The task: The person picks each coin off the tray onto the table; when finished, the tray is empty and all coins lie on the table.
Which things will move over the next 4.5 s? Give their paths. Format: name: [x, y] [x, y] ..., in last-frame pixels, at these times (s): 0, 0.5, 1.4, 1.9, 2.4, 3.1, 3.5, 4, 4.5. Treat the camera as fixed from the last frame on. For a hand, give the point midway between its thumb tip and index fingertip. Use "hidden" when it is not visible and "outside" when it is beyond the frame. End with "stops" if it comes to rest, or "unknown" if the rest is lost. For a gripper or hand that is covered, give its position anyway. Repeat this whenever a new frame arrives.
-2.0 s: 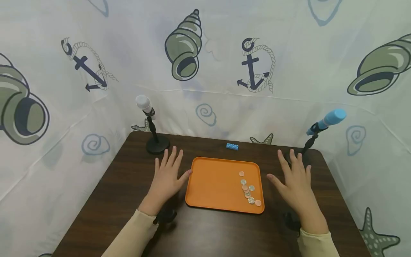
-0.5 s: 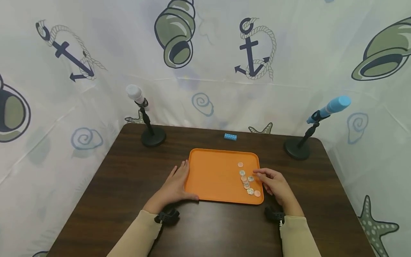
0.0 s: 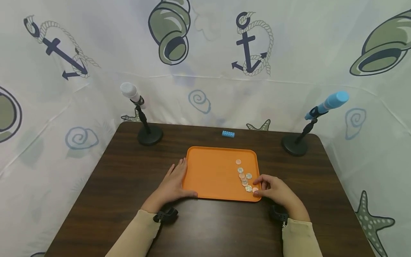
copper coin: [255, 190] [255, 188] [267, 175] [285, 162] [275, 164] [273, 165] [271, 167] stops
left hand: [188, 175] [186, 162] [186, 155] unknown
right hand: [248, 188] [248, 188] [262, 174] [277, 160] [268, 164] stops

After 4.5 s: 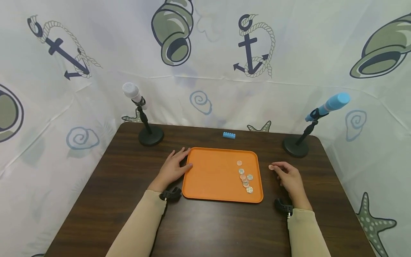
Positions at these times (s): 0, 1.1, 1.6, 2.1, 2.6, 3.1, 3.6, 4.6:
silver coin: [249, 190] hidden [248, 188] [247, 182] [279, 158] [278, 164] [278, 168] [277, 168]
right hand: [266, 165] [242, 188] [241, 188] [242, 182] [273, 161] [273, 163] stops

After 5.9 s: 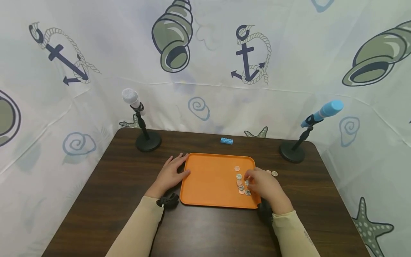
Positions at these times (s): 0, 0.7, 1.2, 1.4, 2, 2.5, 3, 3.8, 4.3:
silver coin: [247, 182] [245, 184] [277, 168] [290, 169] [283, 175] [281, 176] stops
right hand: [241, 183] [239, 184] [271, 170] [285, 169] [279, 173] [277, 175] [274, 174] [277, 172] [249, 168]

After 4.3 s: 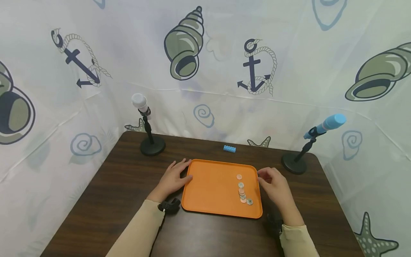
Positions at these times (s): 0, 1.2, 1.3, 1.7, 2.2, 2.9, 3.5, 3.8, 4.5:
copper coin: [239, 176] [239, 176] [240, 176] [253, 171] [298, 179] [289, 185] stops
right hand: [253, 175] [233, 177] [233, 176] [248, 171] [291, 178] [284, 184] [286, 185] [283, 184] [290, 183]

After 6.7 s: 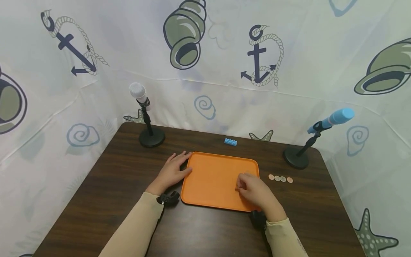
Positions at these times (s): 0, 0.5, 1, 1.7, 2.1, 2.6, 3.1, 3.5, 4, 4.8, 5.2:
copper coin: [237, 188] [257, 170] [298, 169] [300, 177] [299, 180] stops
right hand: [232, 188] [250, 172] [292, 170] [294, 175] [292, 178] [291, 176] [298, 171] [258, 168] [238, 179] [235, 185] [235, 183]

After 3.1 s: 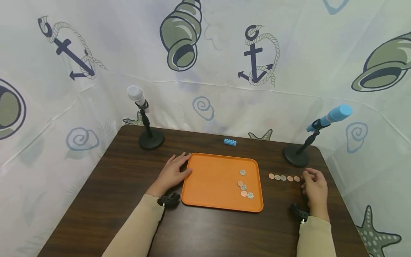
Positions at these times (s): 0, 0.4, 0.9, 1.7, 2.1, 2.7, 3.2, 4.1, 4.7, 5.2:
copper coin: [240, 183] [240, 183] [240, 183] [240, 185] [240, 183] [256, 171] [266, 174] [274, 182] [273, 184] [272, 184]
right hand: [298, 170] [257, 167] [238, 179] [234, 185] [235, 183] [252, 172] [262, 176] [270, 178] [266, 182] [266, 182]

